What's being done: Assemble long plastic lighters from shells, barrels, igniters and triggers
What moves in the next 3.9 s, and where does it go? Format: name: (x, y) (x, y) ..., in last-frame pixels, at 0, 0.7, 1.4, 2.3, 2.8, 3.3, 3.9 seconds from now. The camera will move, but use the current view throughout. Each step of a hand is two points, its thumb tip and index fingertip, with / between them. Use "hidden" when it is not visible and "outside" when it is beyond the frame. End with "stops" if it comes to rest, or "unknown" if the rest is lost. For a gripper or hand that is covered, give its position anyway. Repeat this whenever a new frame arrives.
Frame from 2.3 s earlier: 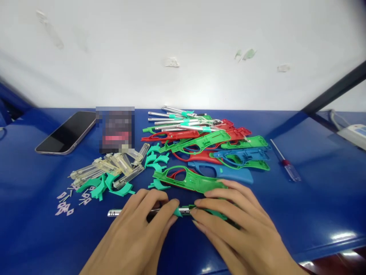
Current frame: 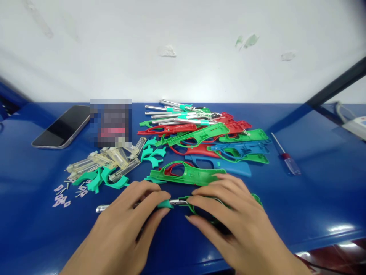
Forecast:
metal barrel with teal collar: (140, 205) (142, 197) (142, 199) (151, 195) (144, 201) (148, 201) (151, 203)
left hand: (164, 202)/(171, 198) (147, 210)/(179, 195) (154, 202)/(185, 196) (174, 204)/(173, 193) (170, 211)/(172, 203) (177, 206)/(175, 204) (173, 208)/(183, 195)
right hand: (190, 213)/(187, 206) (199, 207)/(192, 200) (197, 208)/(193, 202) (198, 202)/(193, 202) (198, 204)/(194, 206) (197, 204)/(192, 205) (196, 209)/(192, 204)

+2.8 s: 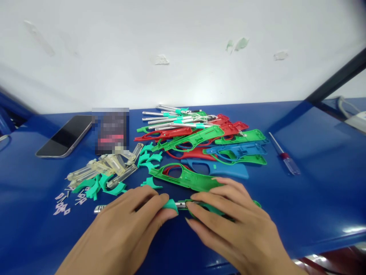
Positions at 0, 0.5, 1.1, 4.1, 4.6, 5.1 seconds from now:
green lighter shell with teal trigger: (217, 212) (217, 212) (215, 217) (201, 213) stops
metal barrel with teal collar: (140, 207) (144, 207) (147, 209) (133, 216) stops
small pale pink plastic lever: hidden hidden hidden (61, 211) (75, 206) (110, 256)
left hand: (164, 216)/(169, 207) (171, 211)/(172, 209) (168, 213)/(178, 200) (64, 208)/(73, 208) (74, 206)/(77, 212) (104, 244)/(103, 261)
right hand: (192, 208)/(189, 211) (192, 209)/(188, 210) (191, 214)/(187, 209) (199, 221)/(196, 225) (198, 221)/(193, 223) (197, 220)/(193, 223)

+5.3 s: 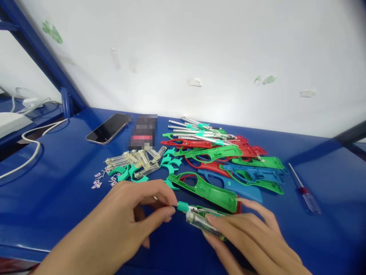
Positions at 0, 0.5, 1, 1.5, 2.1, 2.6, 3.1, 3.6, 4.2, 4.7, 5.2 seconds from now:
green lighter shell with teal trigger: (217, 215) (217, 215) (217, 215) (217, 215) (217, 215) (217, 215) (217, 215) (217, 215) (217, 215) (217, 215) (250, 229)
metal barrel with teal collar: (163, 201) (163, 201) (163, 201) (163, 201) (163, 201) (163, 201) (163, 201) hidden hidden hidden (186, 207)
clear plastic fuel tank: (204, 225) (205, 220) (203, 222) (199, 224) (197, 231) (198, 231) (208, 219) (211, 223) (215, 224) (217, 227) (291, 233)
small pale pink plastic lever: (174, 209) (186, 215) (187, 221) (184, 222) (181, 230) (182, 230) (192, 212) (195, 217) (195, 219) (196, 221) (269, 219)
left hand: (174, 208)/(173, 216) (187, 208)/(186, 218) (187, 205)/(168, 217) (194, 207)/(177, 217) (189, 215)/(161, 223) (183, 219)/(161, 227) (185, 212)/(183, 191) (194, 215)/(195, 207) (196, 220)/(194, 212) (198, 228)/(195, 217) (209, 224)/(225, 224)
right hand: (212, 223)/(209, 223) (220, 225)/(214, 226) (224, 221)/(202, 214) (221, 228)/(195, 220) (220, 228)/(200, 227) (205, 230)/(195, 222) (222, 221)/(206, 210) (224, 221)/(207, 210) (233, 223)/(214, 217) (233, 229)/(212, 217) (306, 239)/(282, 223)

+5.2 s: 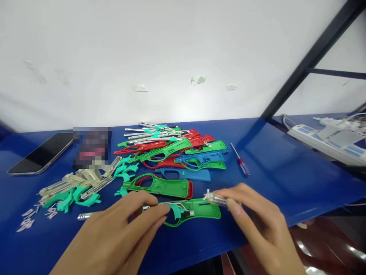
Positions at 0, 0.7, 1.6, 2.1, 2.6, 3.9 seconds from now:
green lighter shell with teal trigger: (189, 209) (188, 217) (191, 216) stops
metal barrel with teal collar: (117, 212) (120, 210) (120, 210) (118, 220) stops
clear plastic fuel tank: (221, 200) (209, 205) (210, 204) (209, 204) (206, 208) (205, 208)
small pale pink plastic lever: (207, 195) (196, 201) (197, 199) (196, 199) (193, 204) (192, 203)
left hand: (153, 220)/(170, 214) (165, 202)/(175, 208) (168, 204)/(180, 210) (183, 203)/(185, 209) (183, 203)/(189, 205) (183, 202)/(189, 204)
right hand: (229, 201)/(215, 195) (214, 206)/(203, 202) (214, 206)/(203, 202) (214, 206)/(204, 201) (213, 211)/(201, 204) (213, 213)/(200, 203)

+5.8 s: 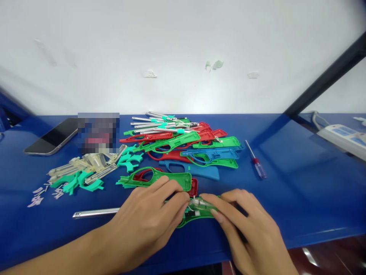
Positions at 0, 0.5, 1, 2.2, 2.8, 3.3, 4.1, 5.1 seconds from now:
green lighter shell with teal trigger: (193, 212) (192, 211) (183, 213) (189, 212) (188, 210) (189, 212) stops
metal barrel with teal collar: (113, 211) (110, 210) (105, 216) (109, 211) (108, 214) (109, 210) stops
left hand: (185, 203)/(186, 206) (184, 206)/(189, 202) (158, 215)/(171, 203) (159, 214)/(170, 206) (154, 215)/(175, 202) (156, 215)/(172, 207) (155, 215)/(174, 207) (154, 212)/(172, 204)

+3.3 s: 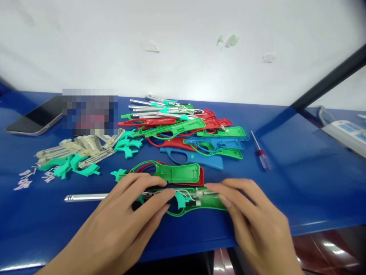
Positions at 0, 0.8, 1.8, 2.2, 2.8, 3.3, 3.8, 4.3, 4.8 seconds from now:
green lighter shell with teal trigger: (191, 201) (192, 201) (193, 202) (198, 202) (203, 203) (203, 204) (204, 207) stops
metal barrel with teal collar: (106, 197) (106, 197) (107, 195) (109, 196) (115, 193) (115, 193) (119, 190) stops
clear plastic fuel tank: (210, 195) (211, 196) (212, 198) (213, 193) (218, 193) (218, 193) (220, 195) (220, 194) (218, 200)
small pale pink plastic lever: (197, 192) (197, 194) (197, 195) (199, 191) (203, 192) (203, 192) (203, 194) (204, 192) (204, 198)
left hand: (157, 203)/(173, 195) (156, 203)/(176, 196) (155, 200)/(174, 193) (178, 198)/(194, 193) (193, 196)/(204, 193) (190, 198)/(205, 195) (192, 195)/(203, 201) (192, 192)/(205, 196) (191, 204)/(207, 200)
right hand: (227, 199)/(208, 188) (224, 196)/(207, 188) (222, 197)/(208, 191) (229, 198)/(212, 190) (235, 198)/(215, 191) (233, 196)/(216, 189) (237, 198)/(218, 191) (233, 195)/(218, 188) (228, 198)/(217, 196)

